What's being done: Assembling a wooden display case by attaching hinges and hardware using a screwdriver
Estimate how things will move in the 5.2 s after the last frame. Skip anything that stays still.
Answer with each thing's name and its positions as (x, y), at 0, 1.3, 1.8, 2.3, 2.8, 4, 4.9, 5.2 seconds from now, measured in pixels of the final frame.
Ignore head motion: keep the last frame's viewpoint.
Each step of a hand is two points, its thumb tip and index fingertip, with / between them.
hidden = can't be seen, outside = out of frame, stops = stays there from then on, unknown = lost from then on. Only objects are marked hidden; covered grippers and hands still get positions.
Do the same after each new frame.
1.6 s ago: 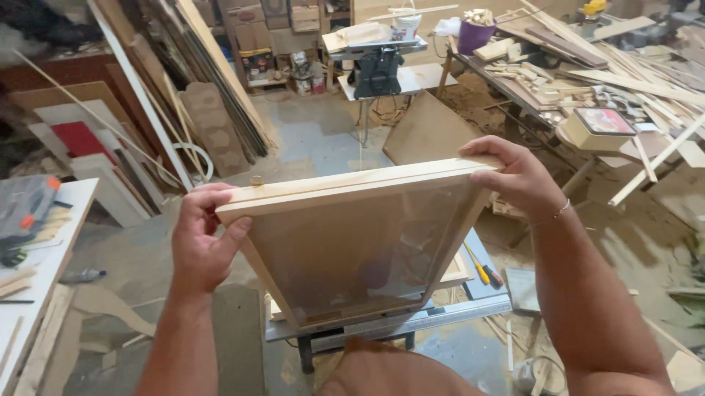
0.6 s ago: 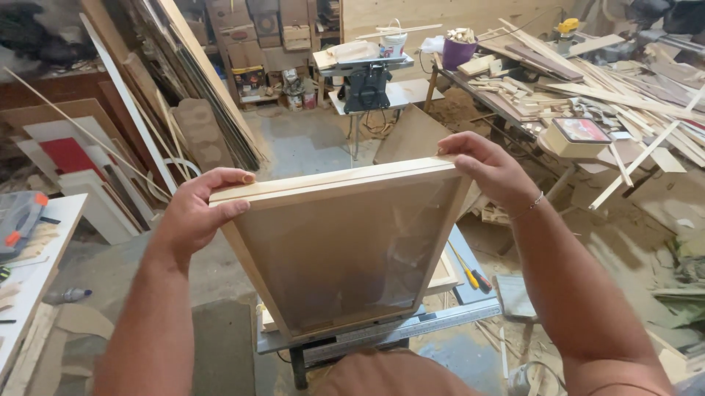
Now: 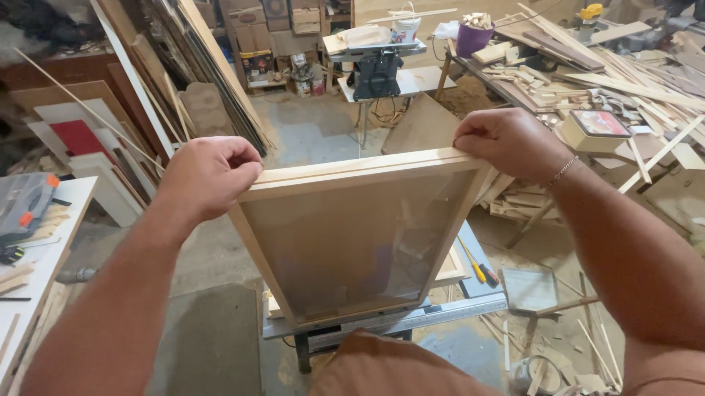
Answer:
wooden display case with clear front: (358, 240) (357, 229) (365, 221) (363, 201) (360, 182) (352, 159) (345, 172) (345, 173)
left hand: (251, 172)/(259, 176) (250, 167)/(253, 172) (252, 166)/(255, 170) (235, 124)/(243, 129) (245, 98)/(249, 106) (253, 65)/(257, 73) (242, 75)/(248, 83) (244, 78)/(248, 86)
right hand: (460, 149)/(459, 144) (469, 142)/(468, 145) (494, 134)/(490, 136) (525, 87)/(522, 89) (502, 76)/(500, 79) (465, 52)/(465, 57) (463, 63)/(463, 65) (463, 67)/(464, 69)

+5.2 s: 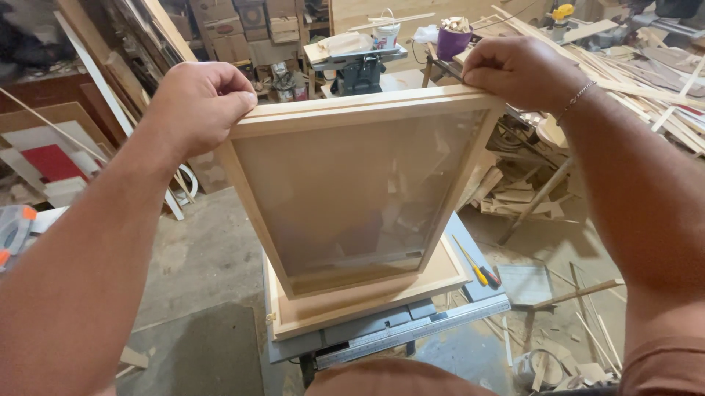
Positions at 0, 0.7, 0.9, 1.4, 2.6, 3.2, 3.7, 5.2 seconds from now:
left hand: (248, 102)/(252, 110) (247, 111)/(254, 117) (249, 115)/(255, 121) (246, 112)/(252, 119) (251, 108)/(255, 115) (255, 113)/(257, 118) (375, 128)/(369, 107) (405, 120)/(403, 115)
right hand: (468, 78)/(469, 79) (470, 84)/(468, 86) (467, 88)/(467, 91) (457, 84)/(456, 89) (470, 112)/(474, 93) (471, 117)/(476, 92) (468, 114)/(480, 90) (485, 127)/(496, 107)

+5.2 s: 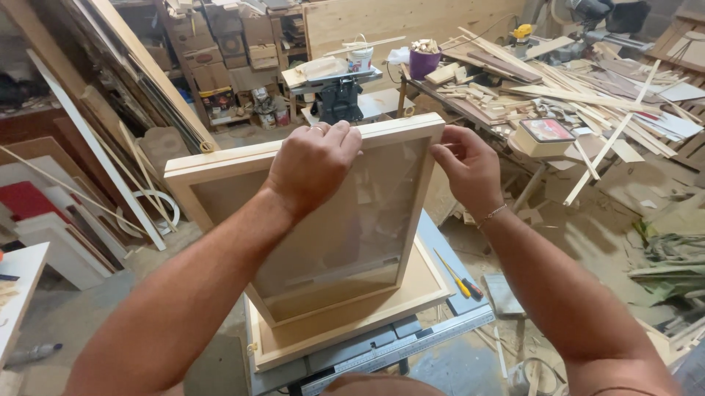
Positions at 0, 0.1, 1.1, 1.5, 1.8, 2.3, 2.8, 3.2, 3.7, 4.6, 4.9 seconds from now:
wooden display case with clear front: (325, 220) (325, 220) (323, 217) (321, 218) (322, 224) (326, 232) (336, 252) (330, 258) (313, 261) (336, 232) (322, 242)
left hand: (355, 144)/(352, 139) (354, 144)/(351, 140) (353, 141)/(349, 139) (352, 141)/(349, 138) (352, 143)/(352, 143) (342, 186)/(316, 161) (351, 230)/(318, 204) (369, 231)/(321, 212) (328, 265)/(288, 236) (236, 262)/(233, 258) (235, 276)/(223, 262)
right hand: (433, 146)/(442, 127) (436, 145)/(442, 128) (437, 161)/(434, 151) (422, 197)/(418, 191) (410, 243)/(411, 236) (406, 264)/(409, 258) (402, 280)/(401, 276) (399, 281)/(399, 276) (430, 257)/(422, 248) (426, 201)/(424, 193) (405, 221)/(403, 210)

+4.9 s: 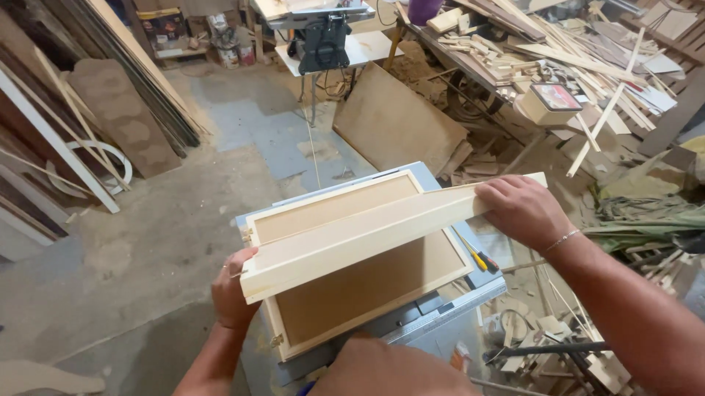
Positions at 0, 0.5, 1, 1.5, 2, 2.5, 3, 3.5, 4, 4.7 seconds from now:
wooden display case with clear front: (380, 229) (361, 244) (362, 249) (372, 271) (375, 260) (381, 250) (391, 242) (398, 224) (387, 200) (369, 165)
left hand: (266, 266)/(252, 250) (260, 277)/(251, 262) (262, 321)/(242, 297) (261, 333)/(289, 330) (264, 337)/(295, 328) (255, 319)/(275, 310) (314, 312)/(284, 296) (306, 277)/(275, 256) (304, 225)/(308, 214) (298, 168)/(303, 147)
right hand: (481, 207)/(482, 196) (483, 232)/(477, 219) (488, 241)/(484, 231) (492, 290)/(492, 267) (489, 265)/(488, 247) (485, 244)/(482, 232) (487, 229)/(482, 216) (471, 209)/(479, 190) (459, 183)/(465, 155) (428, 136)/(423, 118)

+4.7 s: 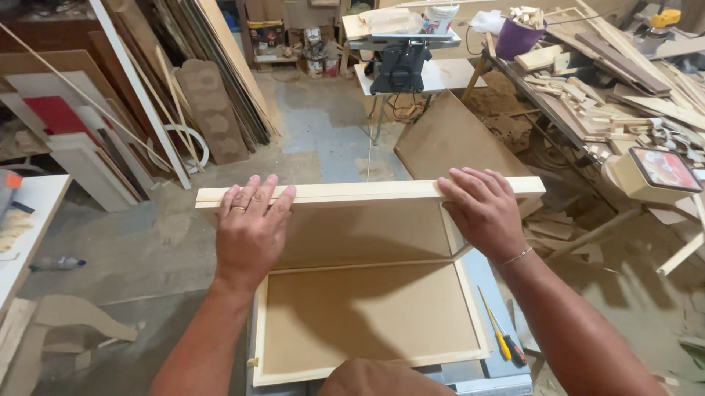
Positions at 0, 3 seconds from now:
wooden display case with clear front: (363, 222) (346, 234)
left hand: (288, 210)/(295, 191) (85, 361)/(91, 379)
right hand: (442, 202)/(438, 183) (396, 191)/(402, 169)

